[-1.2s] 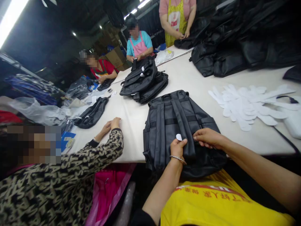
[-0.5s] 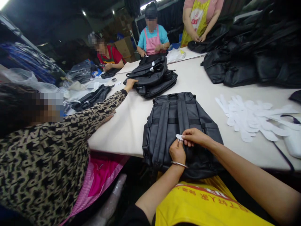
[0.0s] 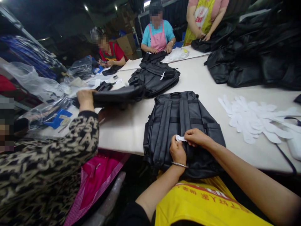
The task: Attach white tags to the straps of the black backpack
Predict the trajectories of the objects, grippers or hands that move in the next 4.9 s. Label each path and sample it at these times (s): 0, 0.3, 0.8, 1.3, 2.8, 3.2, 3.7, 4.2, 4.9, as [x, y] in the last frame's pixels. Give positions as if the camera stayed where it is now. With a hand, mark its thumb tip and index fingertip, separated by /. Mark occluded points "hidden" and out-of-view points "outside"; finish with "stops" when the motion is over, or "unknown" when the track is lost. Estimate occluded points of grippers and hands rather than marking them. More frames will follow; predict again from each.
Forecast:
black backpack: [182, 133] [183, 133] [182, 132] [183, 133] [184, 133] [186, 134] [188, 134] [190, 135] [192, 135]
white tag: [181, 138] [181, 138] [181, 140] [179, 138] [185, 137] [185, 140] [183, 139] [183, 139] [194, 133]
left hand: [179, 141]/[177, 136] [180, 142]/[177, 136] [181, 144]/[180, 137] [179, 138]/[177, 136] [179, 138]/[182, 140] [181, 140]/[182, 141] [180, 136]/[181, 138] [181, 138]/[181, 139] [190, 135]/[187, 137]
right hand: [186, 138]/[187, 141] [186, 138]/[187, 141] [182, 138]/[185, 142] [182, 138]/[184, 140] [191, 139]/[189, 142] [190, 139]/[189, 143] [189, 139]/[189, 143] [192, 138]/[189, 142] [204, 150]/[200, 148]

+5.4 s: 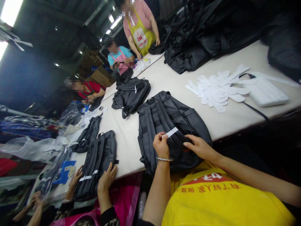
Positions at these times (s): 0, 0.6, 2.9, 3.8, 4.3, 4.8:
black backpack: [171, 132] [171, 133] [176, 132] [163, 145] [170, 143] [168, 141]
white tag: [171, 132] [171, 133] [175, 137] stops
right hand: [185, 144]/[181, 139] [185, 142]/[183, 137] [201, 144]/[195, 136] [148, 125]/[152, 125] [150, 113]/[154, 114] [147, 114]/[150, 114]

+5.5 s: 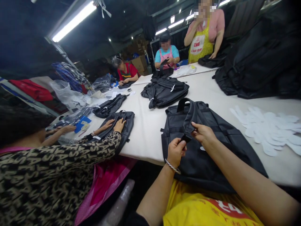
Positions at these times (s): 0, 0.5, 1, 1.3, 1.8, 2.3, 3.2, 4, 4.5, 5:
black backpack: [207, 146] [208, 144] [207, 142] [207, 141] [210, 144] [211, 145] [215, 145] [215, 146] [210, 146] [206, 143]
left hand: [185, 142]/[184, 144] [180, 145]/[178, 142] [182, 146]/[181, 143] [182, 145]/[184, 143] [174, 129]/[176, 131] [175, 128]/[178, 129] [182, 115]/[182, 117] [190, 117]/[191, 119] [183, 132]/[181, 131] [187, 141]/[190, 146]
right hand: [192, 122]/[197, 126] [181, 132]/[186, 138] [181, 135]/[181, 138] [181, 134]/[180, 139] [183, 133]/[182, 135] [177, 144]/[176, 145] [173, 149]/[173, 156] [193, 119]/[191, 125] [185, 114]/[188, 115] [199, 148]/[198, 152]

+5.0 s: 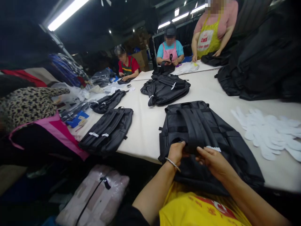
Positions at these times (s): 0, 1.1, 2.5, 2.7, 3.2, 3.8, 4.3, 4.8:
black backpack: [205, 146] [196, 145] [210, 149] [211, 148] [193, 124] [197, 136] [203, 143] [204, 144]
left hand: [185, 142]/[187, 147] [182, 144]/[181, 147] [166, 137]/[169, 138] [167, 137]/[170, 138] [163, 139]/[167, 141] [166, 141]/[170, 143] [171, 143]/[173, 145] [182, 146]/[180, 147]
right hand: [197, 150]/[196, 154] [191, 161]/[188, 154] [180, 143]/[178, 137] [174, 137]/[171, 133] unknown

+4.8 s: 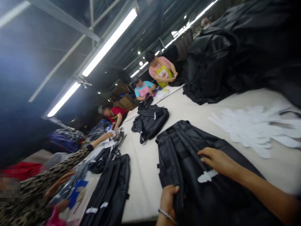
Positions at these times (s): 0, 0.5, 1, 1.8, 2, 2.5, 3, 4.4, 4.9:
black backpack: [200, 176] [207, 175] [206, 174] [205, 176] [205, 177] [205, 176] [205, 177] [183, 157] [187, 161]
white tag: hidden hidden hidden [234, 138] [250, 142] [234, 150] [232, 145] [161, 182] [165, 186]
left hand: [181, 190]/[180, 192] [191, 187]/[190, 189] [190, 187]/[187, 186] [191, 188]/[187, 187] [191, 188]/[187, 187] [190, 187]/[187, 185] [191, 187]/[189, 186] [166, 189]/[172, 192] [173, 192]/[173, 186]
right hand: [206, 160]/[201, 157] [237, 133]/[240, 131] unknown

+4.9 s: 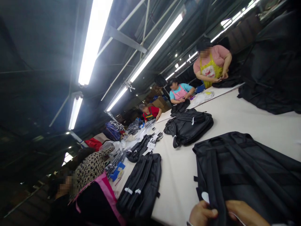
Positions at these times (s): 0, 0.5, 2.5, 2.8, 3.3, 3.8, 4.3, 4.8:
black backpack: [245, 181] [297, 225] [239, 177] [278, 213] [281, 213] [281, 213] [286, 217] [280, 213]
white tag: [206, 198] [216, 201] [206, 205] [208, 200] [209, 203] [211, 202] [208, 198] [210, 199]
left hand: [218, 209]/[217, 202] [215, 206]/[215, 202] [213, 206]/[212, 201] [212, 208]/[210, 199] [212, 208]/[205, 194] [212, 212]/[209, 197] [207, 199]/[204, 193] [205, 201]/[208, 202]

